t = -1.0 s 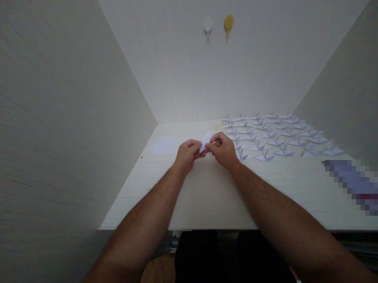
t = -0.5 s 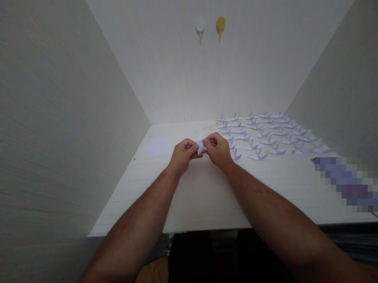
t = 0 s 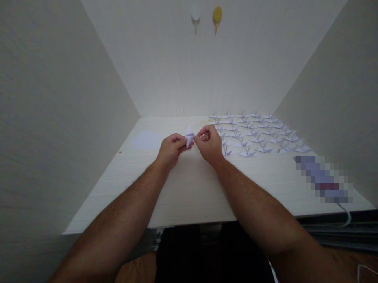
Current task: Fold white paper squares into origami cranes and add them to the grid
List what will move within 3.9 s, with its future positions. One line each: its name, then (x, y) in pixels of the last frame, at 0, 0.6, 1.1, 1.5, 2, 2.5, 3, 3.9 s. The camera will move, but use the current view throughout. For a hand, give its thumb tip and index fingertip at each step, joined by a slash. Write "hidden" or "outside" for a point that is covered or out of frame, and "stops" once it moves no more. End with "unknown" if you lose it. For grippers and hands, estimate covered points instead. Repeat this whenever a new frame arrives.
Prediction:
right hand: (195, 138)/(197, 135) (194, 141)/(195, 142) (192, 144)/(190, 140) (190, 144)/(191, 144) (192, 143)/(193, 145) (192, 142)/(195, 145) (192, 142)/(193, 145) (196, 138)/(197, 139)

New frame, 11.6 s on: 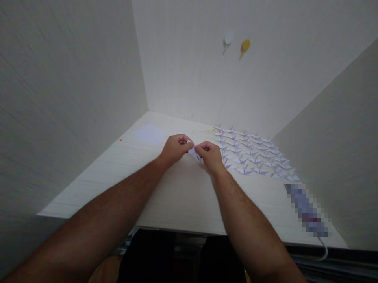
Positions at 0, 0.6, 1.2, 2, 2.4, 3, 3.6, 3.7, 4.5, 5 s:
partly folded white origami paper: (193, 150) (193, 150) (195, 147) (198, 144) stops
left hand: (195, 145)/(193, 146) (192, 138)/(193, 144) (196, 141)/(193, 138) (199, 144)/(197, 144) (195, 145)/(194, 143) (196, 146)/(197, 139) (197, 148)/(196, 143) (197, 148)/(195, 143) (196, 143)/(193, 139) (197, 142)/(193, 139)
right hand: (195, 147)/(197, 150) (195, 147)/(197, 150) (197, 144)/(200, 147) (198, 143)/(201, 152) (199, 143)/(200, 141) (201, 145)/(197, 142) (203, 144)/(202, 143) (203, 145)/(202, 143) (202, 143)/(204, 141) (203, 142)/(203, 138)

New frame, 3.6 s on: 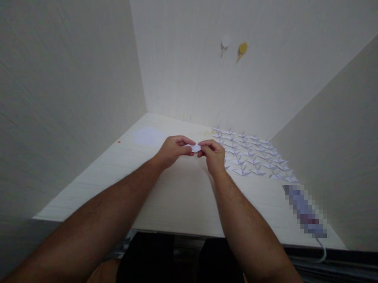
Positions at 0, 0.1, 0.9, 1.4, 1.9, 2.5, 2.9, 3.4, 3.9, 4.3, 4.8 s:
left hand: (195, 150)/(194, 144) (195, 150)/(194, 145) (194, 145)/(191, 141) (195, 144)/(192, 141) (196, 144)/(192, 144) (196, 144)/(192, 145) (195, 142)/(192, 144) (197, 144)/(194, 144) (196, 144)/(193, 147) (198, 152)/(193, 155) (195, 153)/(189, 157)

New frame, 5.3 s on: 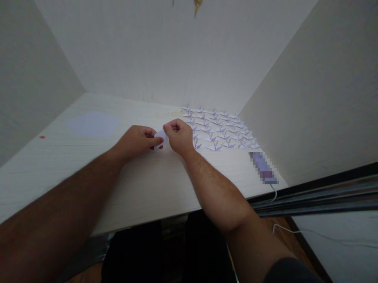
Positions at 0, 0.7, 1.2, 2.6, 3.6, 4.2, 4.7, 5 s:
partly folded white origami paper: (161, 137) (164, 131) (158, 118) (154, 127) (152, 128) (155, 133) stops
left hand: (164, 141)/(158, 145) (162, 142)/(158, 145) (160, 132)/(156, 135) (157, 130)/(151, 131) (157, 131)/(153, 132) (160, 134)/(155, 135) (158, 133)/(157, 136) (157, 132)/(155, 134)
right hand: (165, 124)/(167, 128) (171, 118)/(172, 123) (157, 127)/(159, 131) (160, 130)/(162, 127) (159, 130)/(154, 126) (161, 130)/(162, 132) (160, 131)/(159, 135) (159, 132)/(156, 134)

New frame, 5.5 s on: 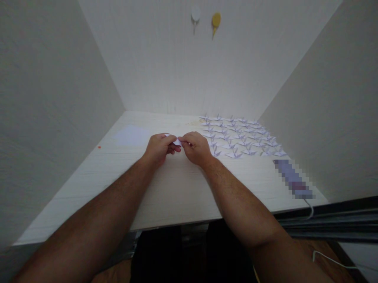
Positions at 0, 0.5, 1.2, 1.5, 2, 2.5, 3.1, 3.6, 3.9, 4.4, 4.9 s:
right hand: (182, 141)/(177, 142) (184, 141)/(177, 141) (180, 140)/(183, 142) (180, 139)/(183, 143) (179, 139)/(182, 143) (179, 140)/(182, 143) (176, 142)/(180, 146) (176, 142)/(179, 146) (174, 142)/(178, 147) (178, 141)/(180, 145) (182, 138)/(183, 142)

